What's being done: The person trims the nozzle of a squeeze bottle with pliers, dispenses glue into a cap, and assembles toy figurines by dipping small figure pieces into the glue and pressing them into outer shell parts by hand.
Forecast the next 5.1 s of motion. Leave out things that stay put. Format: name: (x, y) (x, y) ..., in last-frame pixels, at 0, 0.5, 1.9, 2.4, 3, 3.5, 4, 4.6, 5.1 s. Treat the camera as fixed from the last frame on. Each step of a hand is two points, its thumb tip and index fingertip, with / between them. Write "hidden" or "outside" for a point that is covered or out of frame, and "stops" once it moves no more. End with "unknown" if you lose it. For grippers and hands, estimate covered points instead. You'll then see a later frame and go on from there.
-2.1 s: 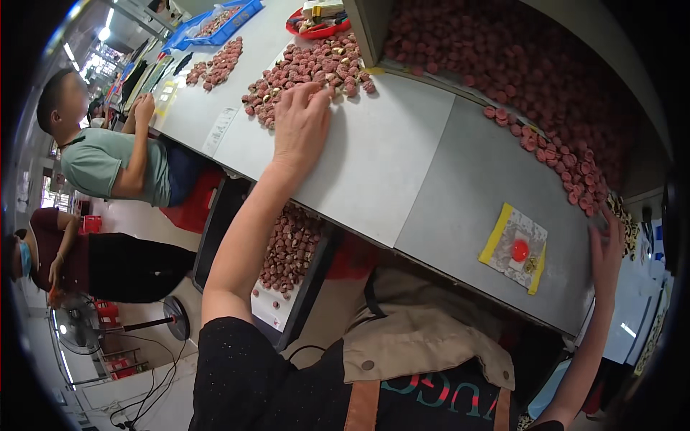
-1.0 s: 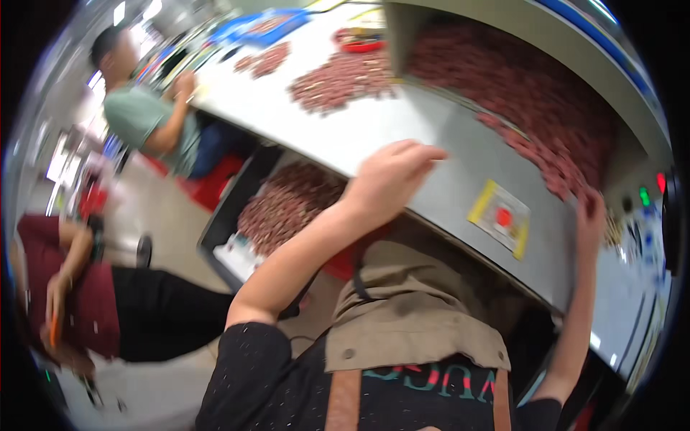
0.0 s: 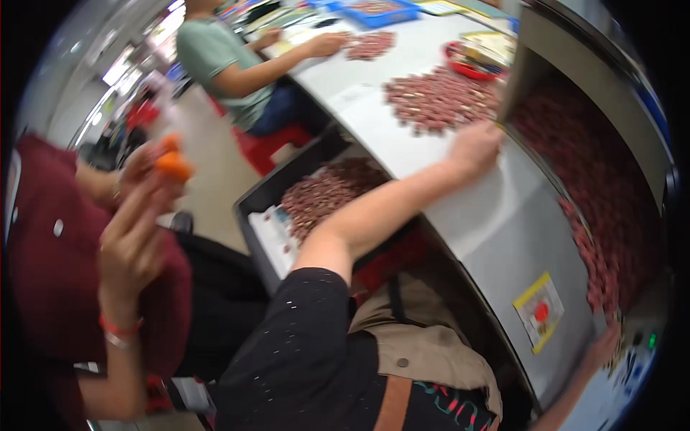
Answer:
pink and cream toy figurine: (498, 167) (507, 213) (440, 193) (450, 194) (457, 197) (454, 192) (456, 195) stops
left hand: (491, 147)/(494, 141) (504, 220)/(511, 205) (422, 201)/(431, 173) (429, 195)/(439, 172) (440, 199)/(455, 178) (440, 202)/(452, 175) (443, 203)/(452, 177) (450, 204)/(463, 183) (454, 208)/(449, 179)
right hand: (610, 329)/(613, 321) (631, 334)/(638, 320) (442, 209)/(454, 182) (445, 207)/(455, 183) (449, 206)/(466, 194) (447, 205)/(464, 192) (449, 205)/(465, 192) (445, 208)/(466, 193) (443, 210)/(465, 191)

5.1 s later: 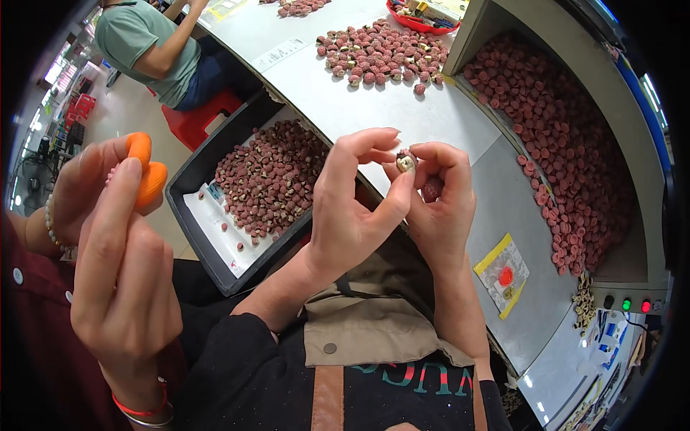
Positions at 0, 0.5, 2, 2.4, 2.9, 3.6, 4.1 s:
pink and cream toy figurine: (405, 162) (407, 165) (405, 141) (422, 101) hidden hidden hidden
bumpy pink outer shell: (432, 189) (433, 191) hidden hidden hidden (494, 240) (470, 215)
small cream figure piece: hidden hidden hidden hidden hidden (468, 205) (455, 184)
left hand: (402, 172)/(395, 137) (386, 169)/(391, 160) (405, 122)/(407, 110) (423, 101)/(432, 85) (456, 164)/(462, 148) (449, 208)/(471, 187) (423, 137)/(426, 121)
right hand: (389, 174)/(415, 152) (391, 172)/(418, 157) (421, 154)/(435, 142) (443, 226)/(446, 209) (581, 304)/(587, 299) (450, 212)/(486, 209) (444, 193)/(465, 182)

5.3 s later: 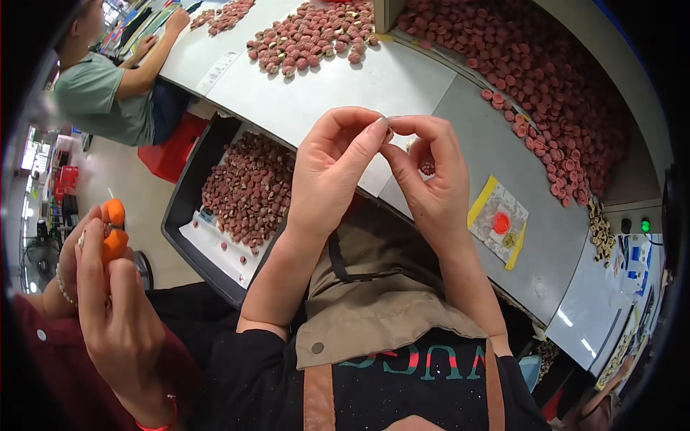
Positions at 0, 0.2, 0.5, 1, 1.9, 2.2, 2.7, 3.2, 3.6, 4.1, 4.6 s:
bumpy pink outer shell: (427, 166) (416, 165) (403, 157) (407, 159) (406, 161) (412, 161) (411, 159) hidden hidden hidden hidden
pink cup-shaped shell half: (387, 133) (371, 132) (358, 127) (368, 126) (364, 132) (370, 130) (373, 134) (372, 134) (361, 130) (396, 125) (435, 121)
left hand: (374, 126)/(379, 112) (356, 137)/(366, 120) (340, 141)/(339, 120) (345, 151)/(352, 126) (349, 151)/(356, 127) (351, 151)/(363, 128) (355, 153)/(366, 140) (342, 125)/(372, 101) (332, 121)/(359, 103) (347, 115)/(342, 104) (423, 108)/(422, 96)
right hand: (389, 148)/(402, 121) (379, 148)/(383, 126) (366, 142)/(366, 121) (368, 142)/(376, 124) (371, 148)/(372, 127) (377, 148)/(374, 125) (375, 147)/(371, 130) (380, 143)/(373, 128) (388, 137)/(382, 118) (483, 132)/(455, 132) (432, 131)/(436, 97)

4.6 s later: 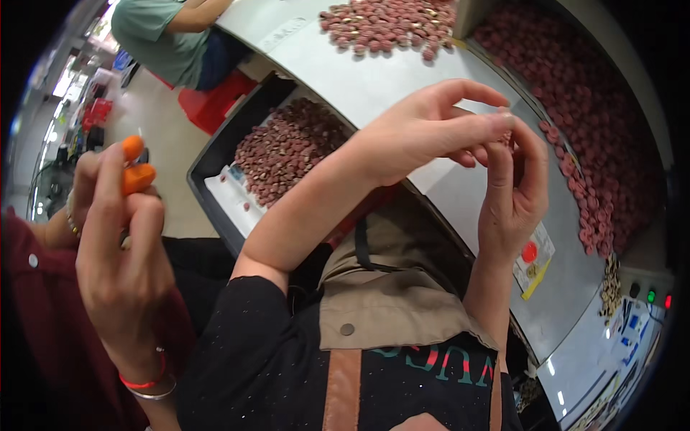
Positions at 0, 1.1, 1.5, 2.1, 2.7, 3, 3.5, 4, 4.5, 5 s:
bumpy pink outer shell: hidden (461, 157) (465, 159) (470, 161) (461, 157) (440, 143) (434, 140) (440, 139) (446, 140) (451, 150)
small cream figure piece: hidden (425, 120) (470, 104) (470, 133) (454, 147) (426, 131) (423, 127) (428, 125) (436, 127) (442, 138)
pink cup-shaped shell half: (505, 136) (461, 138) hidden hidden hidden hidden hidden hidden hidden hidden
pink and cream toy figurine: hidden hidden (375, 28) (373, 48) (408, 104) (401, 103) (399, 101) (405, 98) (415, 100) (424, 111)
left hand: (501, 120)/(494, 108) (417, 136)/(420, 90) (412, 92)/(408, 70) (379, 60)/(375, 50) (383, 91)/(409, 88) (373, 88)/(400, 90) (390, 103)/(403, 92) (393, 98)/(407, 89) (382, 99)/(412, 89) (418, 139)/(395, 100)
right hand: (500, 144)/(510, 113) (430, 134)/(440, 108) (479, 114)/(475, 91) (481, 132)/(468, 115) (431, 131)/(437, 105) (396, 123)/(403, 87) (398, 118)/(409, 91) (404, 115)/(416, 88) (409, 116)/(422, 91) (413, 130)/(426, 97)

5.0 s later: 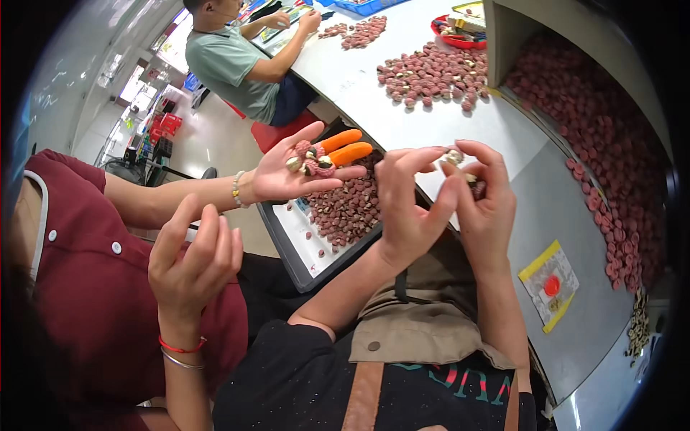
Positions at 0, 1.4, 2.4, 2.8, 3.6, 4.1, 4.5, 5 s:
bumpy pink outer shell: (478, 189) (474, 194) (470, 195) stops
small cream figure piece: (470, 179) (465, 185) (462, 185) stops
pink and cream toy figurine: (453, 157) (446, 170) (443, 171) (444, 176) (437, 175) stops
left hand: (452, 180)/(434, 149) (444, 188)/(438, 167) (443, 189)/(438, 167) (443, 191)/(441, 168) (444, 195)/(434, 170) stops
right hand: (450, 172)/(460, 147) (449, 181)/(454, 158) (448, 179)/(449, 158) (446, 184)/(451, 162) (447, 185)/(449, 164) (444, 187)/(448, 163) (447, 184)/(448, 160) (443, 189)/(447, 163)

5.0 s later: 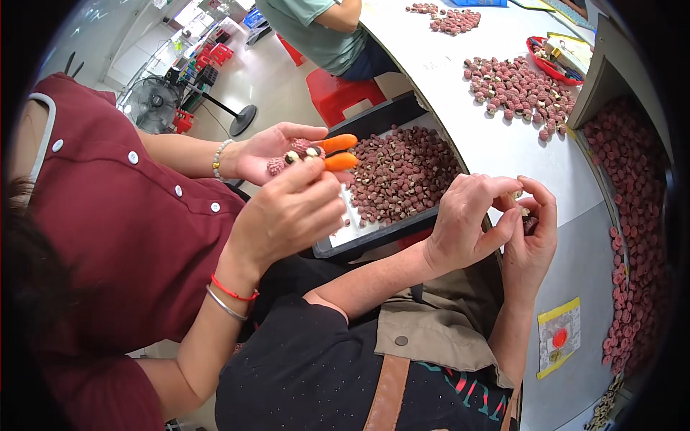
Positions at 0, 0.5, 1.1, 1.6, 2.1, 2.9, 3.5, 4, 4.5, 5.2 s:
bumpy pink outer shell: (529, 224) (520, 219) hidden hidden (573, 299) hidden hidden hidden hidden hidden
small cream figure piece: (524, 212) hidden hidden hidden (592, 279) hidden hidden (582, 396) (581, 391) hidden
pink and cream toy figurine: (516, 193) (503, 186) (504, 175) (518, 113) hidden hidden hidden hidden hidden hidden
left hand: (511, 211)/(514, 187) (506, 194)/(507, 170) (508, 183)/(501, 170) (521, 124)/(518, 105) (526, 280)/(541, 280) unknown
right hand: (509, 205)/(522, 182) (506, 200)/(513, 177) (541, 196)/(527, 199) (525, 196)/(510, 195) (612, 291)/(598, 268) (613, 391)/(616, 385) (593, 413)/(600, 408) (575, 401)/(584, 396) (576, 401)/(584, 394) (576, 397)/(586, 389)

